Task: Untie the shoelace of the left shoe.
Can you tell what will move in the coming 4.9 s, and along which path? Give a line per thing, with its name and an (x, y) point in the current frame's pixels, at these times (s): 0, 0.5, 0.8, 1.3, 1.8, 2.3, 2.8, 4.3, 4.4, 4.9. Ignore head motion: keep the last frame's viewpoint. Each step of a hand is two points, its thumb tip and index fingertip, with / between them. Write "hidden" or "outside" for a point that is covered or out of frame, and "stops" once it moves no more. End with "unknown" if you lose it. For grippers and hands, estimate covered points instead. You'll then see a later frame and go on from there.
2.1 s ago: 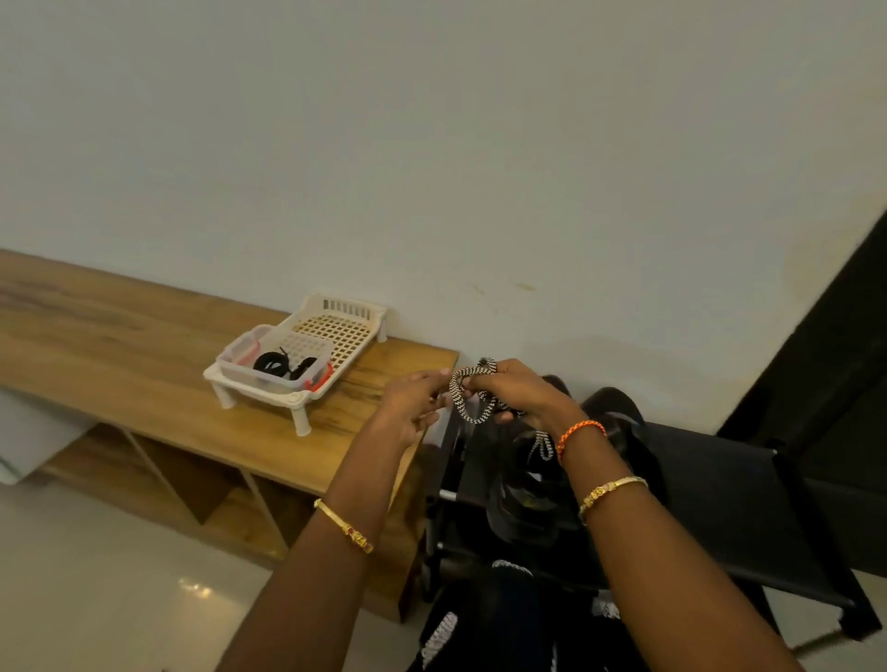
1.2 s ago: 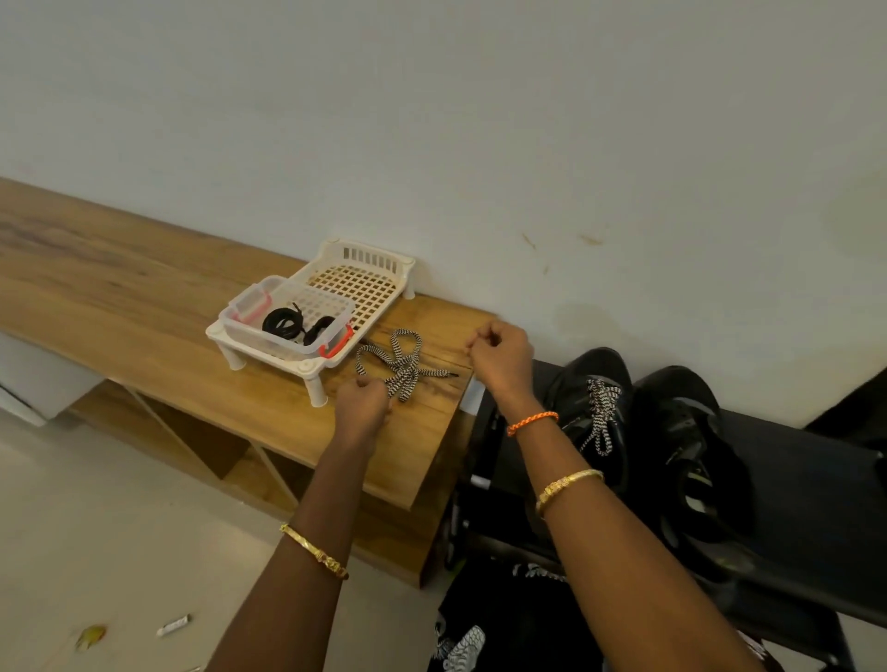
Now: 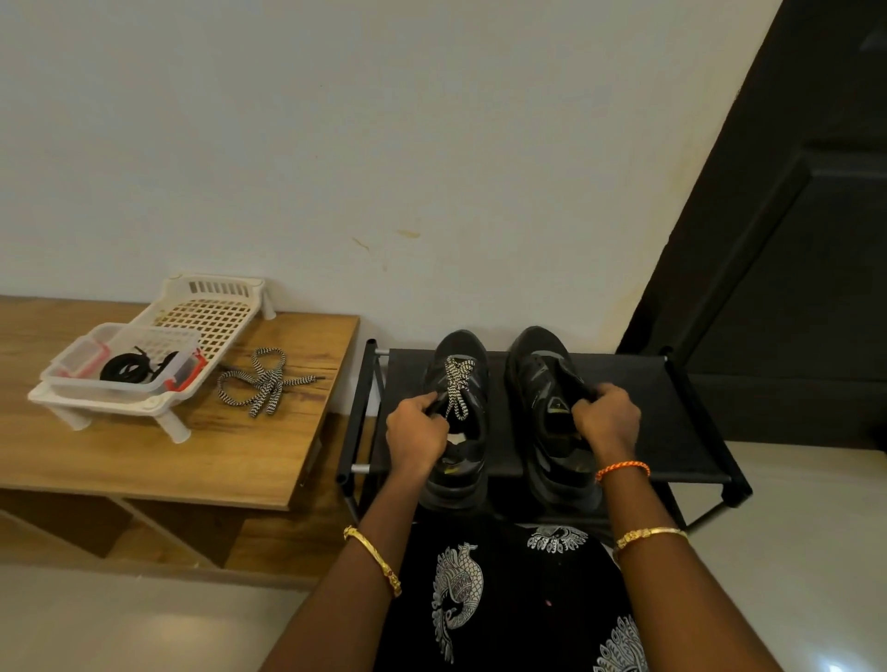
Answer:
left hand: (432, 417)/(434, 390) (438, 418)/(433, 399) (439, 416)/(431, 394) (435, 406)/(440, 380) (449, 405)/(446, 384) (453, 379)/(451, 390) (366, 256)/(374, 264) (470, 394)/(470, 392) (472, 394)/(467, 394) (422, 357)/(429, 358)
right hand: (586, 403)/(591, 391) (446, 399)/(456, 400) (450, 380)/(463, 378) (495, 316)/(492, 319) (482, 381)/(498, 359) (469, 409)/(483, 393) (467, 399)/(483, 384) (477, 399)/(483, 393) (474, 406)/(481, 396) (471, 410)/(480, 403)

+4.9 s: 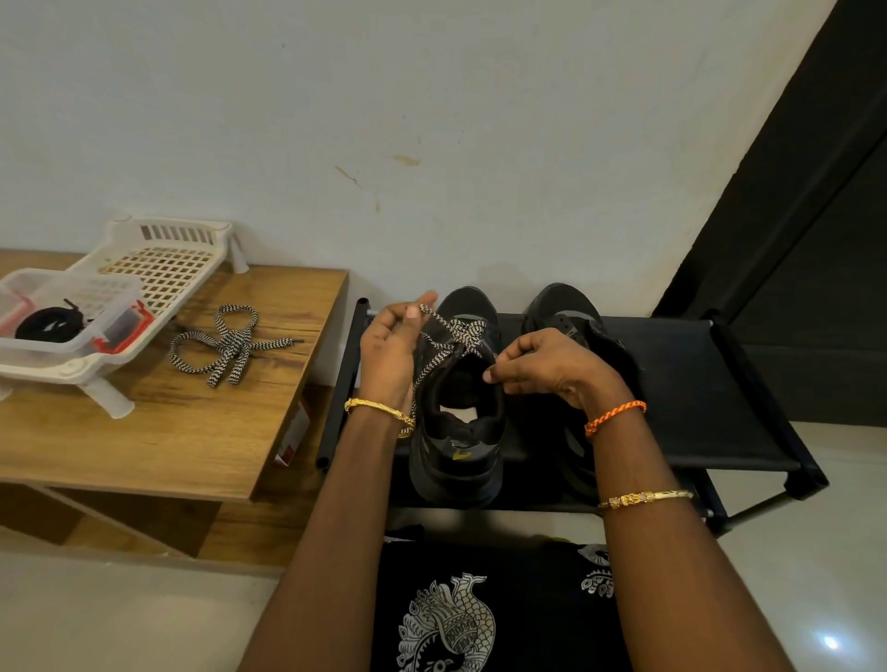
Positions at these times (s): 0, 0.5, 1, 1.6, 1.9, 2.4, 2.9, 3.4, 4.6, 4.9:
black-and-white striped shoelace: (455, 338) (471, 331) (453, 345) (453, 340) (458, 334) (468, 337) (461, 335) (475, 335) stops
left hand: (423, 312)/(431, 313) (478, 357)/(477, 357) (388, 323)/(376, 314) (456, 360)/(441, 363) (455, 351)/(445, 338) (453, 360)/(441, 352) (454, 361)/(442, 350) (453, 361)/(444, 352) (455, 361)/(450, 344) (460, 360)/(472, 333)
right hand: (483, 379)/(495, 371) (484, 378)/(500, 371) (486, 381)/(504, 371) (463, 353)/(464, 338) (466, 342)/(469, 347) (516, 337)/(507, 322) (462, 358)/(463, 349) (541, 314)/(538, 308) (519, 318)/(577, 270) (477, 358)/(487, 329)

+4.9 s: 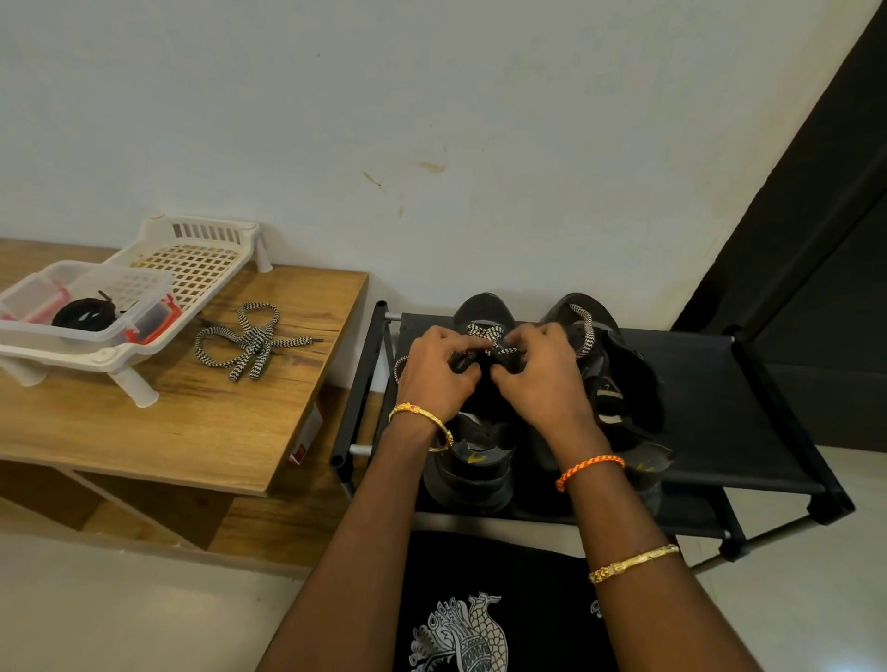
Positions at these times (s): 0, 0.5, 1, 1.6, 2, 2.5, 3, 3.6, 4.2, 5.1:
left hand: (477, 365)/(489, 338) (493, 349)/(491, 347) (440, 340)/(453, 325) (489, 353)/(489, 344) (477, 332)/(476, 330) (457, 333)/(485, 338) (493, 352)/(491, 346) (418, 328)/(421, 326) (481, 366)/(465, 349) (468, 360)/(456, 350)
right hand: (494, 363)/(505, 335) (501, 358)/(508, 363) (502, 359)/(508, 362) (499, 355)/(507, 363) (499, 355)/(507, 362) (501, 355)/(506, 362) (499, 354)/(506, 363) (506, 358)/(507, 362) (503, 354)/(482, 326) (519, 338)/(520, 338)

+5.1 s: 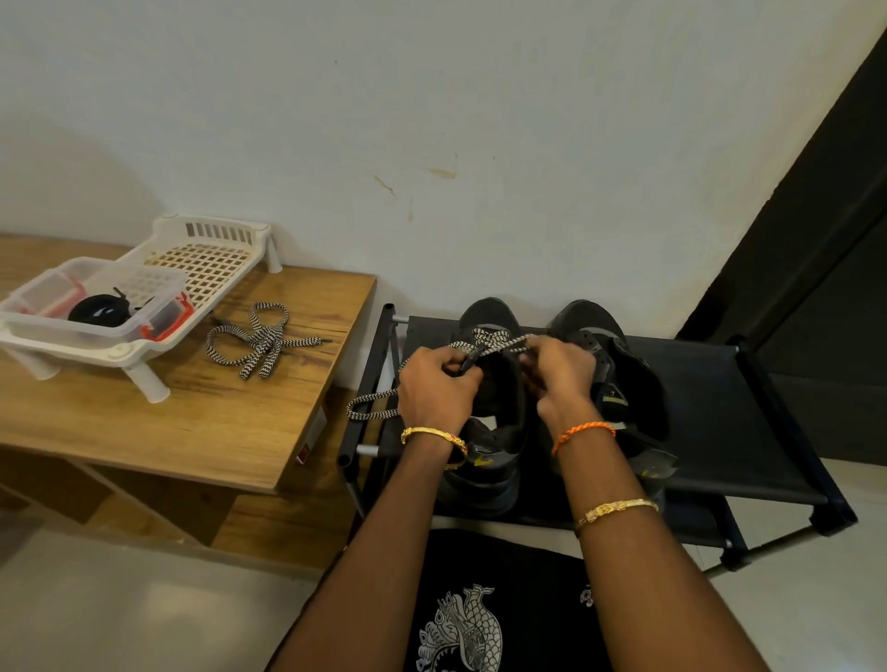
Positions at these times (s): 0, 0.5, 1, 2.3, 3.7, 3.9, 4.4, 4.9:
left hand: (475, 364)/(463, 354) (479, 366)/(469, 354) (474, 367)/(466, 356) (475, 368)/(468, 359) (492, 348)/(492, 341) (493, 341)/(489, 341) (455, 334)/(457, 329) (498, 350)/(498, 345)
right hand: (526, 343)/(526, 343) (485, 362)/(484, 352) (533, 327)/(540, 328) (574, 329)/(570, 325) (499, 357)/(518, 367) stops

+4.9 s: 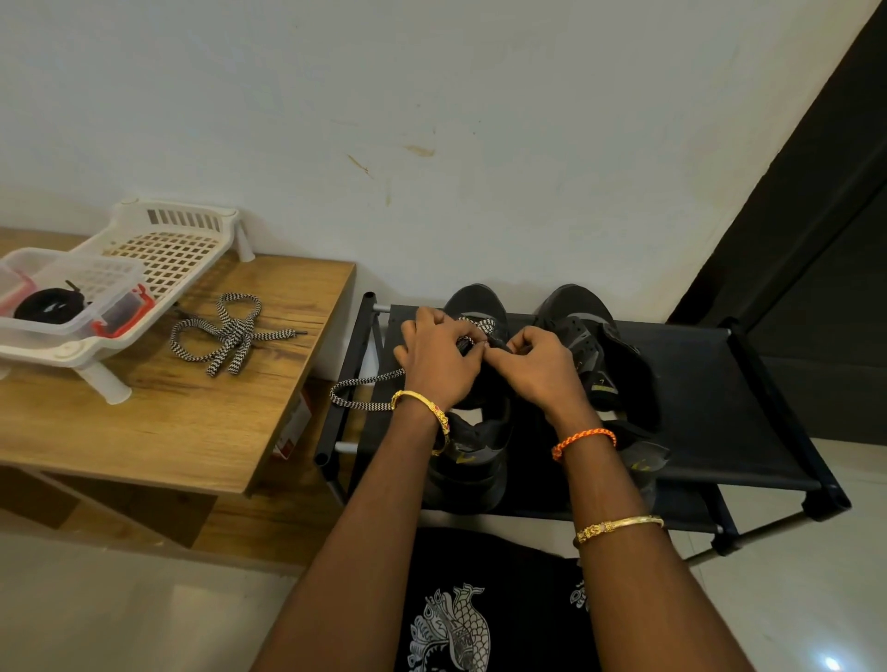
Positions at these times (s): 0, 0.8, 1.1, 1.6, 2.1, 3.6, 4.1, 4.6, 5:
left hand: (482, 339)/(482, 334) (482, 341)/(482, 330) (484, 332)/(481, 329) (423, 306)/(427, 300) (473, 338)/(477, 334) (473, 341)/(466, 327) (466, 343)/(456, 325) (467, 347)/(466, 334) (466, 343)/(459, 327)
right hand: (485, 347)/(508, 357) (489, 351)/(507, 358) (486, 348)/(506, 358) (488, 352)/(509, 357) (485, 349)/(506, 359) (493, 342)/(487, 319) (502, 316)/(505, 326) (515, 315)/(498, 310) (482, 338)/(479, 335)

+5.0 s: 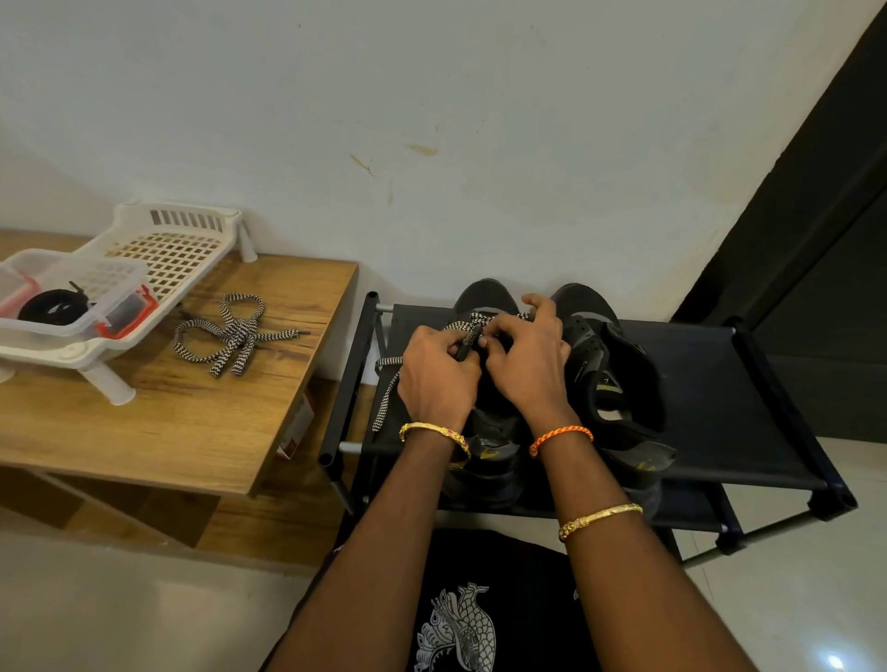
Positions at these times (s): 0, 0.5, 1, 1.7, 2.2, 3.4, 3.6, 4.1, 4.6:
black-and-white striped shoelace: (477, 323) (502, 322) (478, 322) (477, 322) (478, 321) (497, 324) (501, 322) (495, 320) (496, 315)
left hand: (470, 343)/(463, 326) (470, 346)/(460, 327) (473, 343)/(468, 332) (470, 347)/(466, 330) (469, 347)/(462, 332) (490, 334)/(494, 312) (497, 331)/(497, 312) (469, 309)/(464, 318) (505, 330)/(513, 314)
right hand: (486, 337)/(483, 334) (573, 311)/(577, 304) (483, 334)/(482, 326) (498, 328)/(498, 323) (498, 326)/(498, 327) (507, 336)/(509, 338) (523, 336)/(514, 341) stops

